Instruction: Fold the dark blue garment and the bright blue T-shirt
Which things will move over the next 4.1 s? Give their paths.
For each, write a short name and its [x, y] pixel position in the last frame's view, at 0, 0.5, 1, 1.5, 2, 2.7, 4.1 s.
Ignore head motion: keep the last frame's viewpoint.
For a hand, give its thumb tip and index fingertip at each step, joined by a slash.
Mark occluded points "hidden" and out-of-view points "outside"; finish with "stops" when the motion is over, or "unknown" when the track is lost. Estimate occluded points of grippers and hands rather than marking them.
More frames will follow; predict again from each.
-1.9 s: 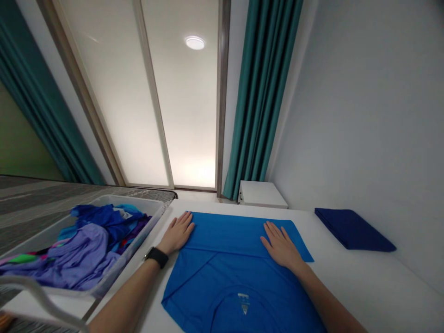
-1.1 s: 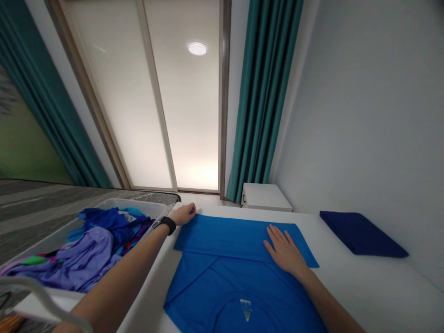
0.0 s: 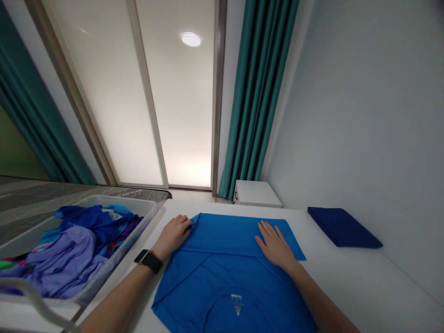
bright blue T-shirt: [233, 261] [235, 262] [232, 263] [232, 263] [233, 262] [233, 251] [232, 270]
left hand: [189, 230]/[193, 228] [190, 226]/[192, 224] [184, 213]/[183, 212] [185, 213]/[182, 215] [184, 216]/[180, 216] [187, 204]/[182, 204] [157, 272]/[156, 273]
right hand: [256, 237]/[258, 225] [277, 221]/[272, 214] [278, 222]/[274, 221] [282, 225]/[286, 227] [281, 225]/[286, 228] [283, 214]/[281, 211] [313, 280]/[306, 278]

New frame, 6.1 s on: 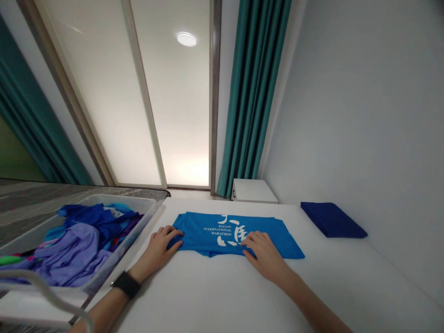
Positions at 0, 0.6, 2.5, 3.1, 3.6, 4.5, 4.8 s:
bright blue T-shirt: [230, 235] [227, 235] [216, 232] [226, 232] stops
left hand: [181, 241]/[184, 235] [173, 234]/[178, 229] unknown
right hand: [246, 249]/[241, 246] [216, 250]/[214, 252] [182, 228]/[181, 229] [189, 235]/[188, 222] unknown

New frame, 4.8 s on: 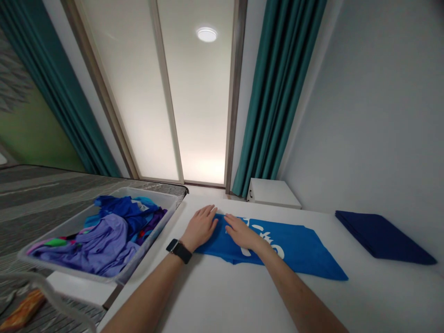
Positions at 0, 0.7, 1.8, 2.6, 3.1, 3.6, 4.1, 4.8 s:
bright blue T-shirt: [262, 241] [259, 242] [259, 242] [259, 242] [252, 240] [251, 241] [256, 204] [254, 227]
left hand: [216, 219]/[218, 209] [227, 232]/[224, 216] [238, 240]/[238, 222] [217, 220]/[221, 214] [207, 216]/[211, 213] [202, 217]/[202, 216] [205, 209]/[209, 208] [228, 232]/[229, 224]
right hand: [225, 228]/[223, 219] [238, 230]/[241, 217] [274, 238]/[276, 225] [293, 236]/[292, 225] [285, 229]/[280, 223] [293, 233]/[292, 232] [308, 222]/[301, 220] [281, 233]/[278, 230]

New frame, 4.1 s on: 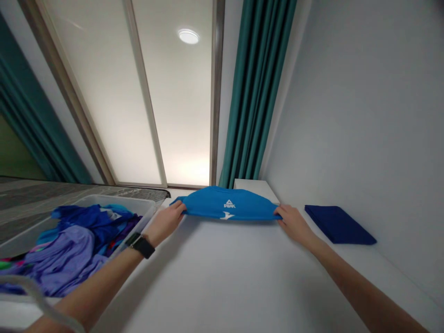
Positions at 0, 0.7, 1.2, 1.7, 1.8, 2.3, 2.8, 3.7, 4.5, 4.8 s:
bright blue T-shirt: [228, 204] [228, 227] [228, 227] [230, 239] [230, 240] [231, 242] [238, 246] [244, 250] stops
left hand: [183, 213]/[187, 212] [206, 234]/[208, 226] [225, 224]/[224, 213] [227, 237]/[225, 224] [227, 238]/[225, 225] [228, 241]/[226, 227] [212, 246]/[213, 228] [176, 257]/[184, 247] [179, 254]/[176, 259] [183, 257]/[178, 259]
right hand: [280, 218]/[274, 217] [256, 230]/[254, 227] [227, 223]/[228, 212] [229, 234]/[230, 221] [229, 234]/[230, 221] [230, 237]/[230, 223] [236, 242]/[237, 227] [193, 229]/[187, 226] [191, 227]/[188, 225] [199, 218]/[198, 218]

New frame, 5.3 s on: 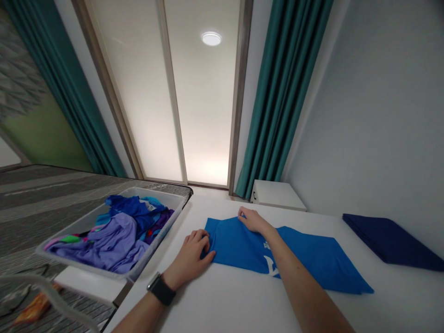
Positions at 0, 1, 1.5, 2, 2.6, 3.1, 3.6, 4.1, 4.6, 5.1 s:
left hand: [213, 252]/[208, 254] [222, 222]/[221, 223] [221, 221]/[221, 220] [237, 243]/[235, 226] [210, 232]/[212, 220] [206, 235]/[208, 221] [203, 256]/[210, 228] [209, 232]/[210, 218] [220, 243]/[218, 226] [220, 242]/[218, 225]
right hand: [240, 218]/[238, 218] [239, 215]/[238, 216] [246, 215]/[243, 215] [245, 216]/[242, 215] [239, 214]/[237, 210] [213, 233]/[214, 219] [212, 232]/[214, 219] [216, 228]/[217, 215] [227, 224]/[229, 214] [231, 230]/[232, 216]

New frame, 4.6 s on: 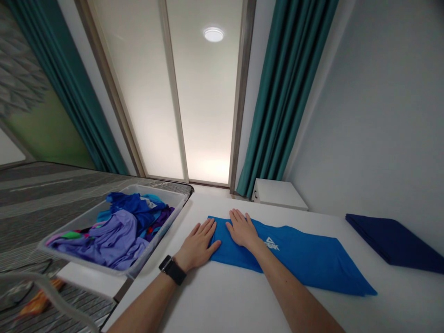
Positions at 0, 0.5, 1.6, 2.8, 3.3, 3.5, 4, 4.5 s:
bright blue T-shirt: [275, 253] [275, 253] [275, 253] [275, 253] [275, 253] [275, 253] [275, 253] [297, 250]
left hand: [220, 242]/[218, 224] [220, 241]/[218, 224] [226, 244]/[227, 226] [233, 249]/[235, 230] [233, 249]/[234, 229] [235, 248]/[234, 230] [274, 259]/[277, 240] [310, 242]/[316, 240]
right hand: [227, 222]/[229, 212] [232, 229]/[232, 215] [268, 247]/[270, 231] [275, 247]/[274, 231] [275, 245]/[274, 230] [279, 246]/[276, 230] [309, 246]/[294, 233] [329, 263]/[316, 254]

